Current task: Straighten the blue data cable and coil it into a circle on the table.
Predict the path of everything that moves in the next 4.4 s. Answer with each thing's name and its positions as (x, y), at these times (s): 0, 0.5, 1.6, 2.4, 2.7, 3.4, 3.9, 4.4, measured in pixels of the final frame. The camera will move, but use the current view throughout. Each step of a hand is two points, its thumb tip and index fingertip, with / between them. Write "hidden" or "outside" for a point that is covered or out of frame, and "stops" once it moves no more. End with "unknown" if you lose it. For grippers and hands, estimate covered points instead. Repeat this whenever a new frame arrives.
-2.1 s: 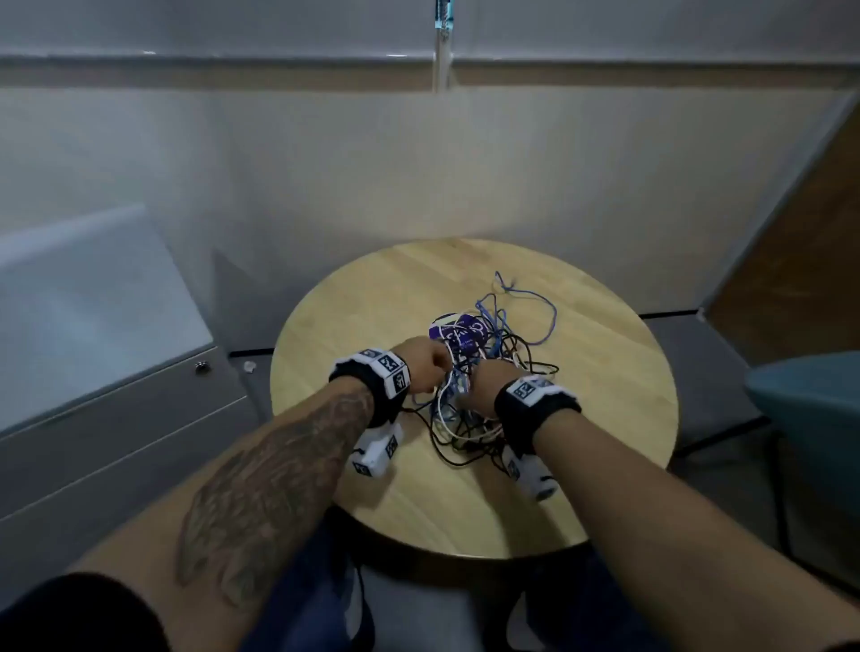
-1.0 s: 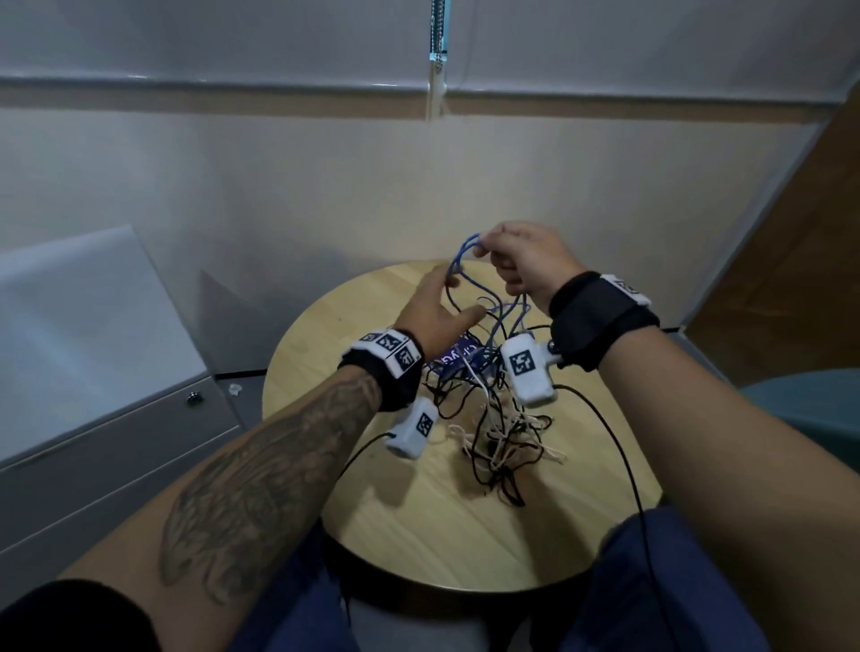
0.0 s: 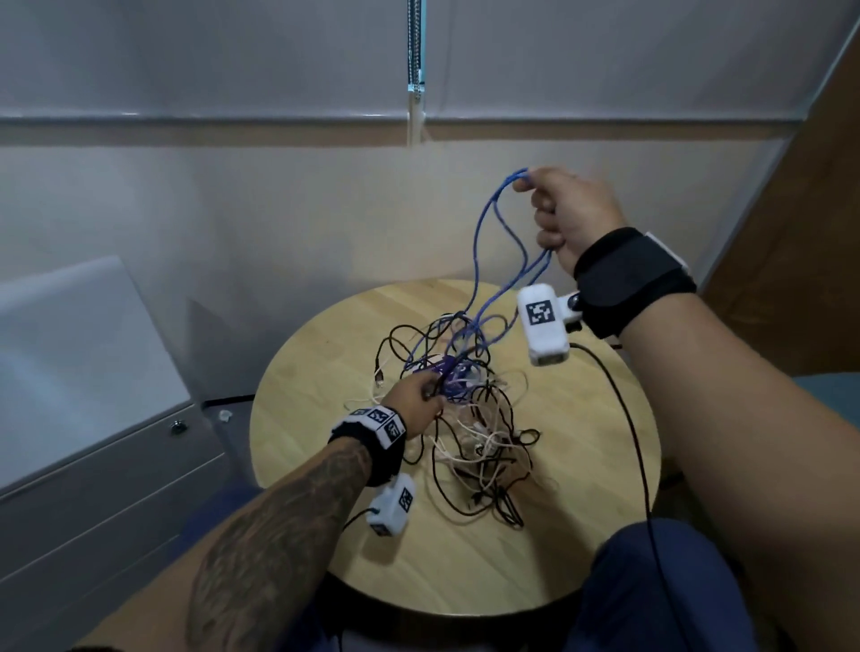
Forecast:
blue data cable: (500, 269) (517, 250) (535, 224) (570, 240) (592, 276) (536, 241) (494, 263) (439, 249)
tangle of black and white cables: (470, 430) (483, 438) (482, 438) (478, 438) (469, 439) (464, 449) stops
left hand: (444, 394)/(443, 382) (467, 312)/(454, 300) (429, 343)/(427, 353) (451, 298)/(453, 306) (397, 322)/(400, 313) (420, 302)/(430, 300) (363, 311)/(363, 316) (379, 186)/(393, 188)
right hand: (530, 175)/(522, 188) (537, 115)/(535, 142) (595, 106)/(582, 132) (642, 81)/(647, 104) (611, 163)/(613, 177) (561, 188)/(548, 208) (577, 217)/(578, 220) (467, 296)/(478, 217)

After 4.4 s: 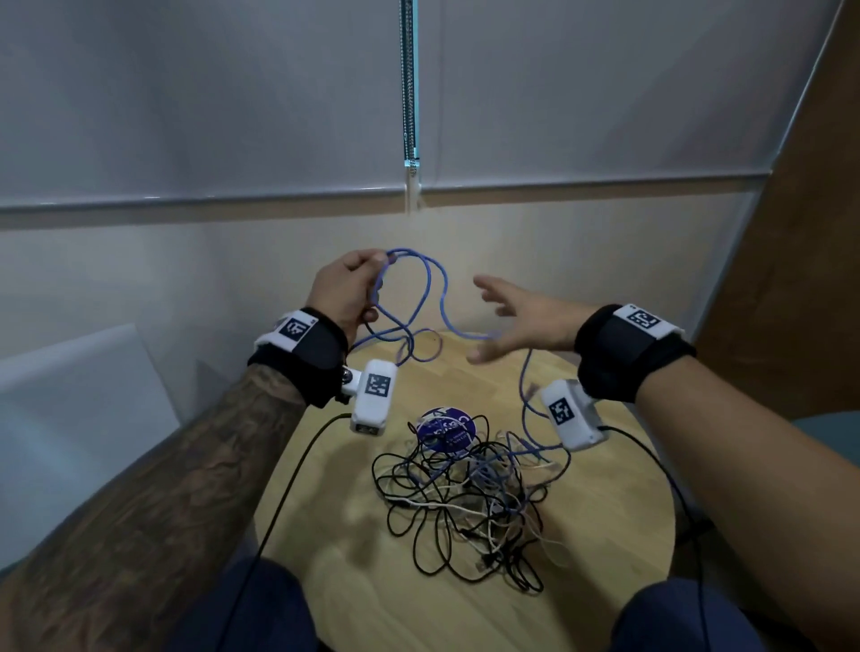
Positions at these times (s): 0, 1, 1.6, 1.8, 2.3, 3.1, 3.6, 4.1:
blue data cable: (437, 312) (471, 336) (452, 303) (451, 318) (409, 379) (447, 380) (402, 380) (445, 375)
left hand: (380, 258)/(392, 260) (399, 327)/(410, 338) (425, 329)/(432, 351) (433, 345)/(448, 349) (398, 335)/(412, 328) (440, 399)/(463, 399) (386, 341)/(401, 329) (433, 374)/(451, 393)
right hand: (465, 358)/(472, 281) (509, 269)/(505, 245) (468, 288)/(465, 296) (468, 313)/(463, 328) (413, 420)/(427, 437) (467, 358)/(457, 359) (421, 439)/(406, 439) (458, 365)/(453, 371)

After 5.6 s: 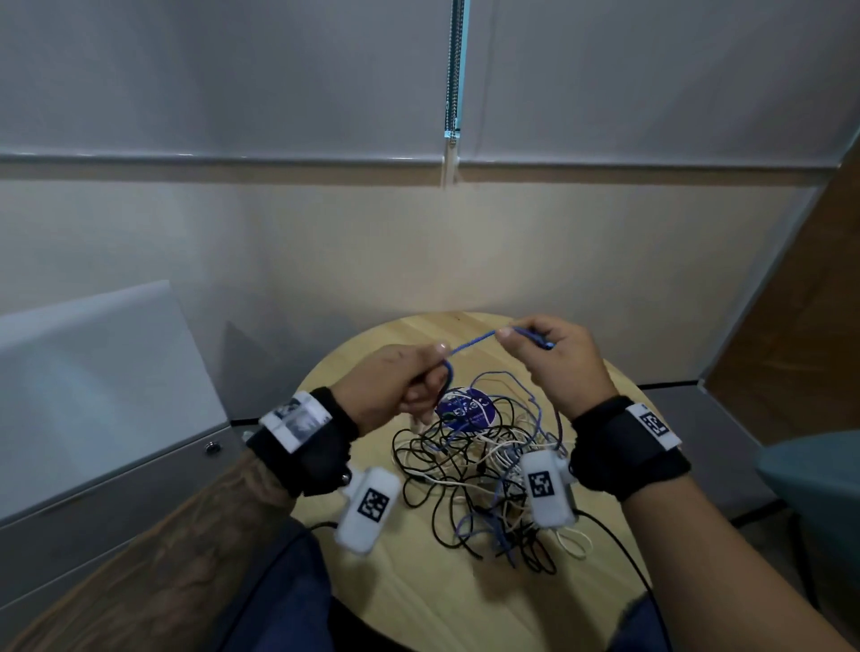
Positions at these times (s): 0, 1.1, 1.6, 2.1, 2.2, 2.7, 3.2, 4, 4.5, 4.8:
blue data cable: (468, 347) (376, 336) (333, 320) (323, 308) (344, 330) (467, 371) (394, 372) (398, 394) (455, 431) (436, 428)
left hand: (446, 343)/(435, 382) (279, 287)/(270, 281) (256, 251)/(275, 249) (308, 265)/(315, 255) (336, 291)/(347, 285) (448, 388)/(462, 402) (387, 347)/(399, 342) (388, 369)/(403, 362) (443, 433)/(448, 461) (432, 390)/(424, 423)
right hand: (501, 331)/(505, 344) (506, 402)/(505, 425) (481, 420)/(489, 446) (460, 432)/(478, 462) (477, 402)/(485, 423) (552, 292)/(547, 303) (417, 461)/(426, 476) (429, 457)/(416, 463) (471, 421)/(464, 418) (462, 420)/(444, 410)

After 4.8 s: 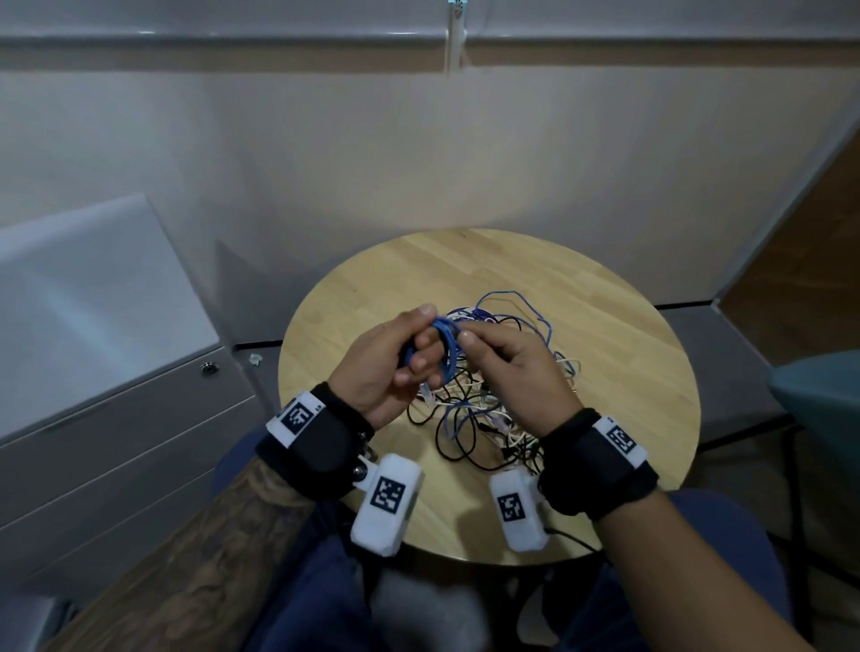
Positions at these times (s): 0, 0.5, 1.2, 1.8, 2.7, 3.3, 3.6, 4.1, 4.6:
blue data cable: (438, 345) (385, 265) (447, 325) (390, 262) (417, 326) (454, 317) (450, 327) (435, 330) (440, 340)
left hand: (433, 304)/(424, 340) (363, 227)/(378, 224) (437, 295)/(437, 339) (376, 220)/(381, 261) (411, 284)/(396, 325) (442, 279)/(444, 314) (448, 282)/(432, 309) (422, 302)/(412, 322) (430, 306)/(414, 334)
right hand: (466, 338)/(446, 327) (442, 377)/(423, 376) (469, 336)/(458, 333) (466, 375)/(453, 362) (430, 346)/(418, 329) (457, 329)/(460, 324) (448, 342)/(464, 351) (494, 331)/(488, 321) (475, 332)/(469, 319)

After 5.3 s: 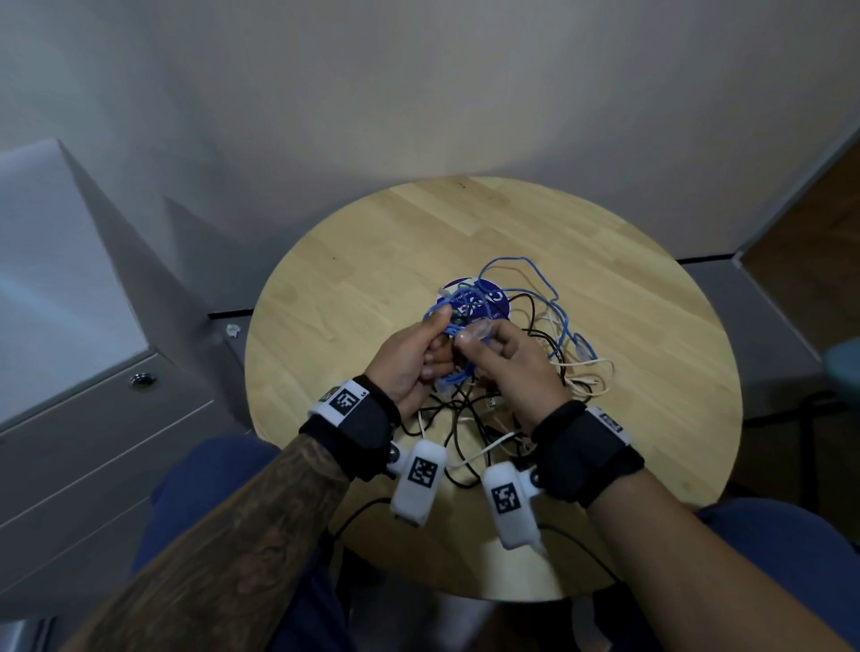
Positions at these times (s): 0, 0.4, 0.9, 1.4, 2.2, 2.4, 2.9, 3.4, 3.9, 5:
blue data cable: (454, 339) (463, 357) (461, 356) (476, 386) (456, 350) (458, 349) (460, 342) (455, 346) stops
left hand: (445, 310)/(441, 345) (480, 345)/(488, 337) (476, 330)/(482, 340) (490, 364)/(481, 374) (441, 311)/(455, 327) (444, 313)/(459, 329) (449, 305)/(463, 325) (475, 339)/(475, 326) (474, 336)/(476, 329) (451, 311)/(465, 320)
right hand: (460, 340)/(463, 336) (479, 320)/(468, 320) (511, 297)/(482, 308) (585, 262)/(576, 275) (491, 339)/(484, 335) (481, 341)/(482, 325) (432, 366)/(455, 316) (487, 315)/(491, 328) (490, 312)/(482, 295) (477, 344)/(460, 344)

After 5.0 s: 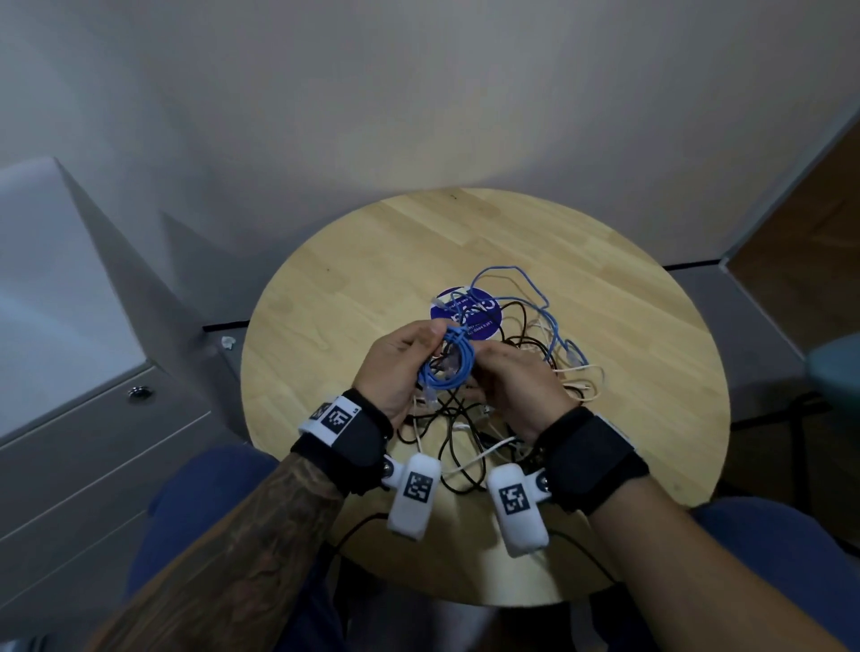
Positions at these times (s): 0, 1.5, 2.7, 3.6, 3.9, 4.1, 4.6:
blue data cable: (446, 359) (339, 327) (351, 358) hidden hidden hidden hidden
blue data cable: (532, 301) (532, 301) (594, 244) (592, 165) (650, 190) (592, 259) (534, 258)
left hand: (443, 321)/(457, 329) (332, 310)/(321, 317) (530, 327)/(532, 330) (516, 280)/(525, 269) (474, 286)/(492, 300) (454, 284)/(473, 288) (475, 295)/(485, 299)
right hand: (469, 353)/(453, 352) (554, 288)/(556, 280) (590, 197)/(593, 206) (575, 142)/(557, 174) (692, 63)/(670, 90) (625, 162)/(621, 229) (477, 299)/(493, 283)

